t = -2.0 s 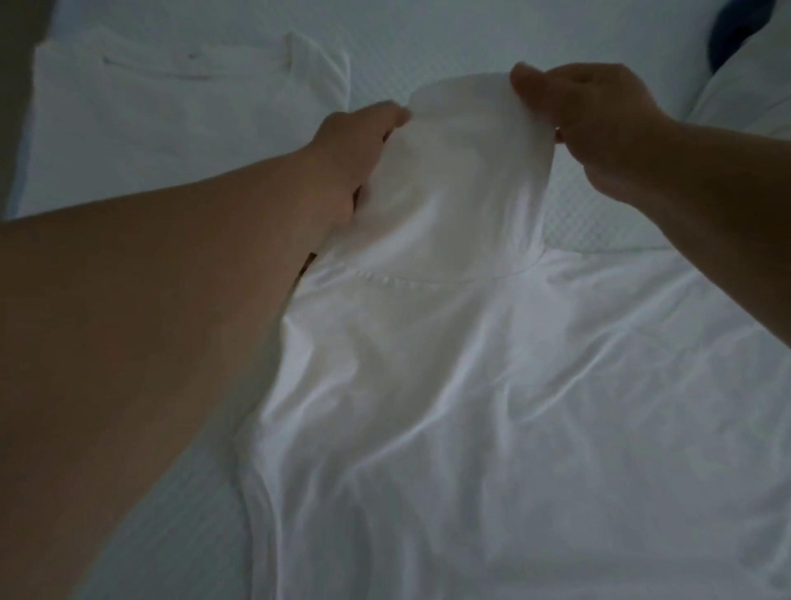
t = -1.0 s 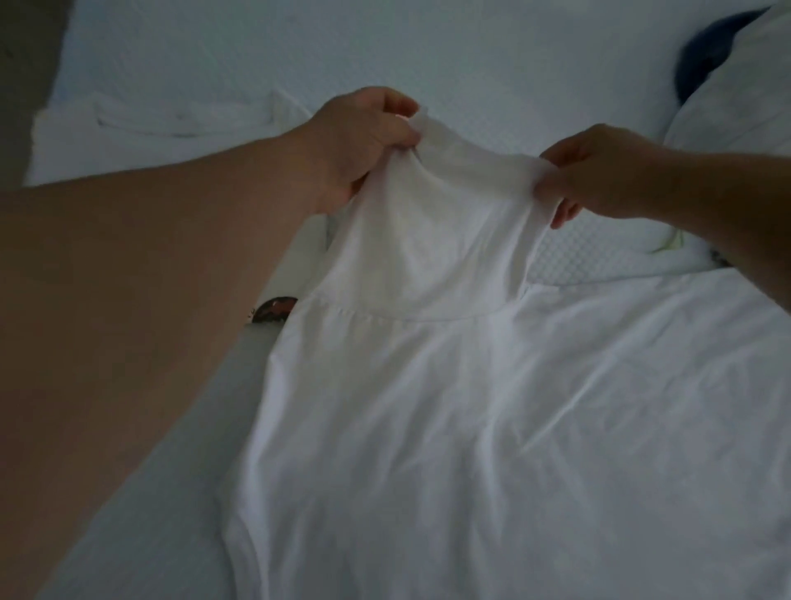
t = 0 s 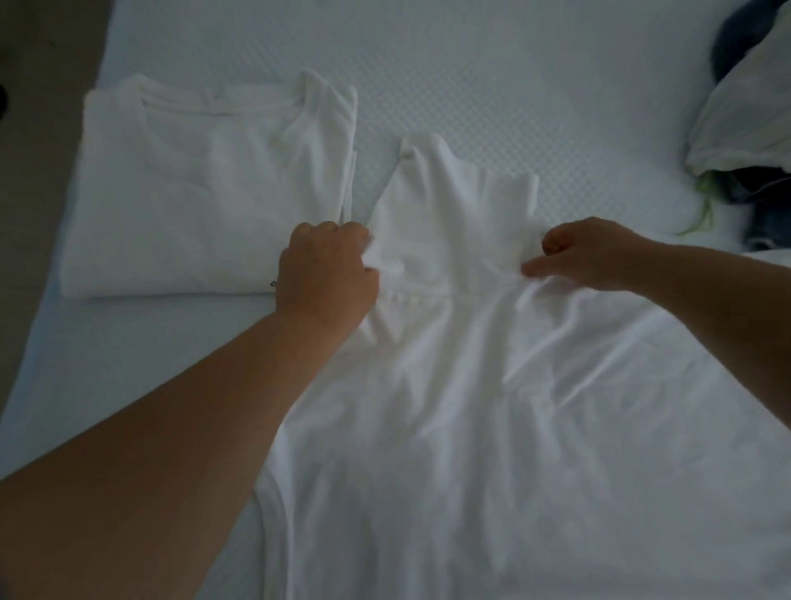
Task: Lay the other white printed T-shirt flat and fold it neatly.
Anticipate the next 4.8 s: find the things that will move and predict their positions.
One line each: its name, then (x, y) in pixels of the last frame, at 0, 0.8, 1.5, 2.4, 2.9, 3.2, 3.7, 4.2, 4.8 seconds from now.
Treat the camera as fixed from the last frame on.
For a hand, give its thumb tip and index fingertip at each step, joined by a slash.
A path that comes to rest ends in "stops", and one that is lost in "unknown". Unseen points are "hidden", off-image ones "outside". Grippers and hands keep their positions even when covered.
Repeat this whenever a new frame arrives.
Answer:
white T-shirt: (593, 495) (625, 536) (728, 594) (732, 599) (702, 585) outside (680, 557) (687, 547) outside
left hand: (365, 262)/(361, 230) (358, 279)/(348, 287) (343, 575)/(351, 549) (301, 412)/(319, 425) (297, 434)/(298, 431) (319, 522)/(310, 516) (635, 556)/(604, 487) (597, 483)/(581, 461) (663, 559)/(613, 542)
right hand: (518, 268)/(547, 271) (530, 268)/(556, 267) (566, 552)/(591, 469) (587, 528)/(597, 520) (554, 554)/(560, 556) outside/(623, 572) (748, 541)/(756, 542) outside outside

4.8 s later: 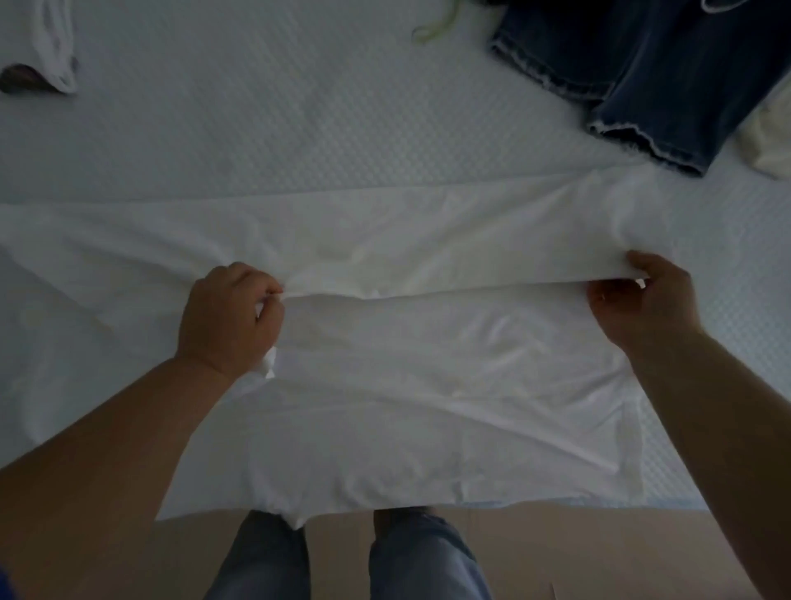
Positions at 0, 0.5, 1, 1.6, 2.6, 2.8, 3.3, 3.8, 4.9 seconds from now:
white T-shirt: (340, 334) (348, 338) (357, 338) (354, 343) (359, 338) (356, 334) (367, 335) (381, 339) (357, 374)
left hand: (273, 290)/(273, 294) (306, 301)/(300, 290) (376, 221)/(369, 193) (394, 211)/(385, 187) (415, 183)/(409, 191) (412, 176)/(407, 184) (417, 186)/(411, 164) (471, 255)/(455, 196) (390, 310)/(383, 272)
right hand: (613, 257)/(622, 243) (622, 249)/(616, 258) (604, 221)/(624, 232) (628, 233)/(647, 261) (629, 206)/(613, 209) (633, 179)/(635, 180) (601, 189)/(639, 145) (624, 228)/(649, 200) (518, 320)/(533, 270)

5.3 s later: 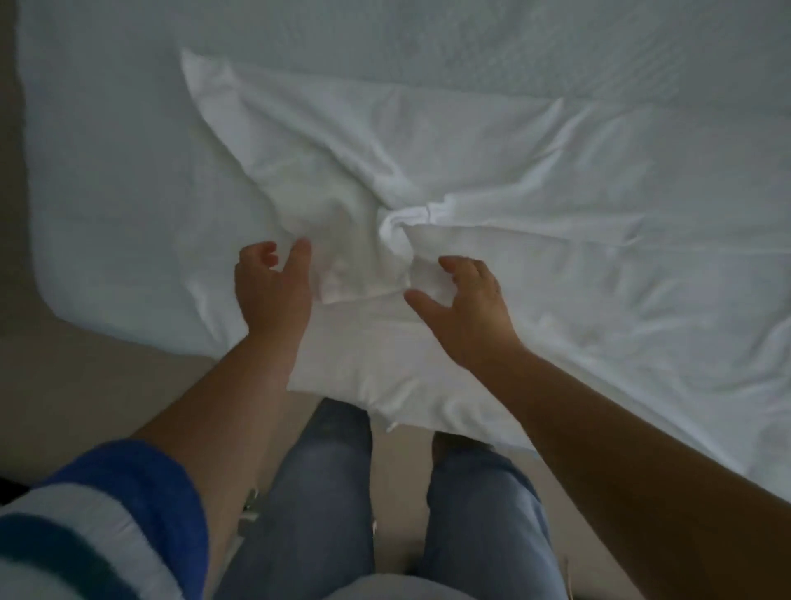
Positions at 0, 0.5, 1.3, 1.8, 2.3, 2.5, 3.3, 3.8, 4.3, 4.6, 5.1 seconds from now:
white T-shirt: (507, 266) (475, 266) (472, 250) (413, 261) (402, 254) (397, 252) (455, 264) (506, 251) (497, 242) (500, 249) (477, 271)
left hand: (299, 235)/(285, 248) (237, 195)/(239, 218) (240, 153)/(252, 169) (201, 65)/(213, 80) (217, 102)/(211, 61) (223, 144)/(202, 64) (256, 149)/(237, 124) (316, 209)/(301, 146) (342, 203)/(319, 121) (320, 198)/(291, 123) (244, 346)/(233, 351)
right hand: (404, 286)/(438, 253) (386, 238)/(377, 238) (376, 171)/(369, 182) (313, 138)/(336, 95) (323, 112)/(337, 106) (308, 111)/(324, 108) (380, 136)/(421, 116) (422, 192)/(424, 215) (371, 205)/(391, 143) (381, 224)/(424, 166) (384, 405)/(411, 394)

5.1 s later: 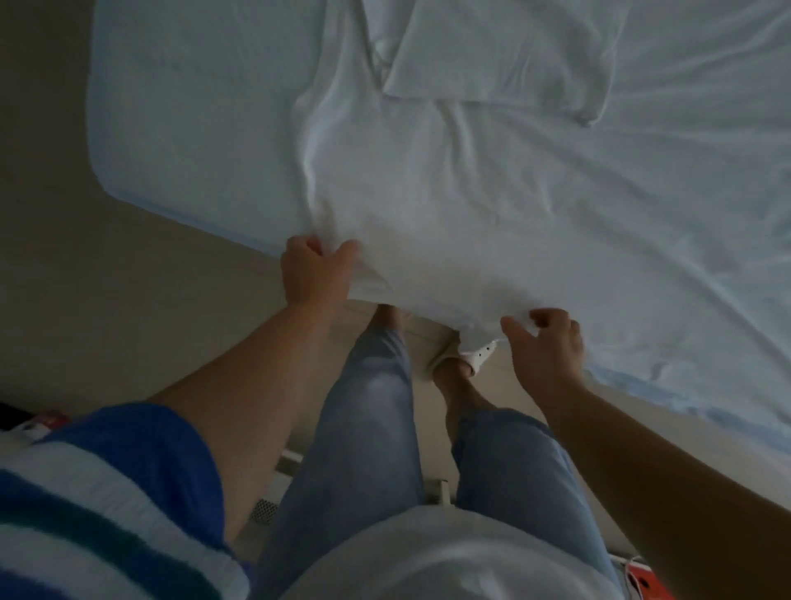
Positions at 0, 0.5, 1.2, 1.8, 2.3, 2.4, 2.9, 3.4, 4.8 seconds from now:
white T-shirt: (643, 173) (626, 185) (661, 137) (676, 107) (666, 101) (666, 102) (674, 95) (672, 89) (610, 90)
left hand: (354, 239)/(335, 245) (362, 284)/(359, 283) (393, 110)/(403, 120) (434, 52)/(426, 83) (424, 80)/(415, 29) (415, 75)/(406, 29) (436, 94)/(428, 100) (446, 89)/(446, 46) (313, 134)/(303, 147)
right hand: (502, 314)/(523, 309) (478, 332)/(482, 333) (561, 173)/(561, 165) (563, 138)/(565, 130) (560, 147)/(574, 144) (555, 157)/(569, 155) (562, 138)/(565, 130) (587, 104)/(582, 101) (486, 213)/(477, 121)

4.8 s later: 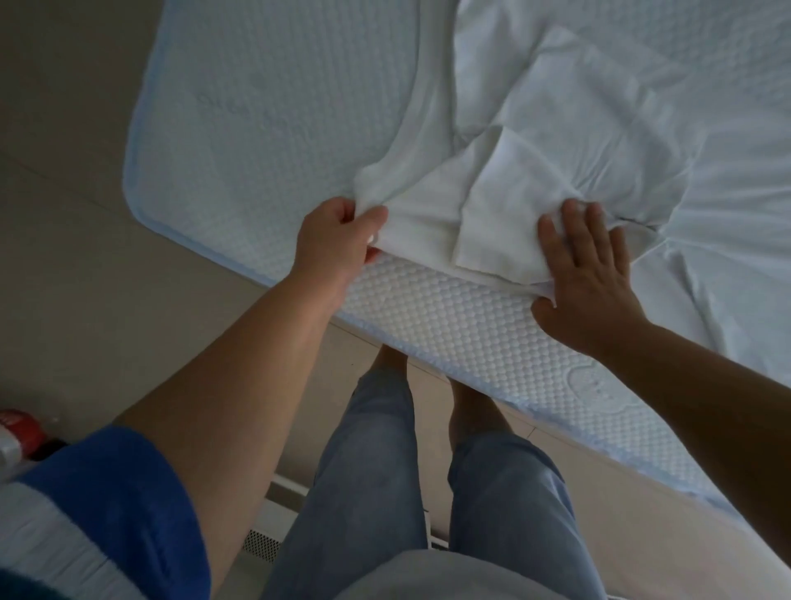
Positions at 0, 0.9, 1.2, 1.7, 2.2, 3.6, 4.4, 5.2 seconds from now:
white T-shirt: (698, 235) (725, 258) (729, 246) outside outside outside (729, 236) (737, 255)
left hand: (383, 210)/(372, 224) (654, 306)/(654, 290) (700, 343)/(720, 322) (787, 442)/outside outside outside (713, 305)/(712, 277) (676, 301)/(677, 287)
right hand: (538, 302)/(545, 217) (698, 433)/(739, 397) (745, 465)/(783, 430) outside outside outside outside (754, 377)/(783, 333)

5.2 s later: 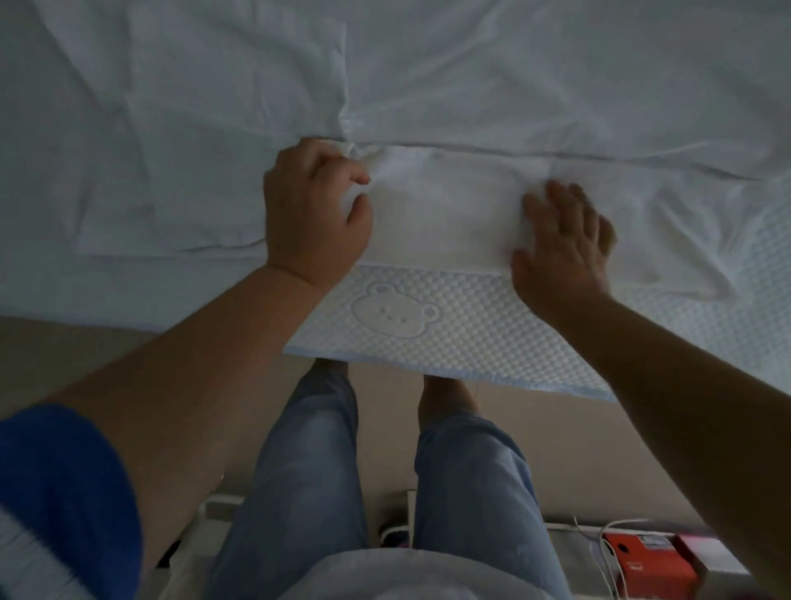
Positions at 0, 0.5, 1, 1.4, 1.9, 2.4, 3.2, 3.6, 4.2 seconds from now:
white T-shirt: (414, 130) (403, 140) (374, 146) (379, 138) (376, 120) (367, 133) (335, 139) (372, 133) (378, 130)
left hand: (358, 198)/(359, 184) (187, 198)/(163, 200) (161, 202)/(142, 214) (235, 201)/(205, 128) (159, 142)/(124, 108) (124, 131)/(95, 115) (126, 219)/(114, 203) (135, 110)/(143, 126) (168, 127)/(158, 97)
right hand: (521, 250)/(534, 194) (299, 214)/(315, 220) (328, 216)/(360, 198) (285, 213)/(304, 141) (328, 159)/(347, 148) (311, 135)/(318, 96) (243, 193)/(253, 119) (275, 176)/(300, 100) (286, 177)/(307, 99)

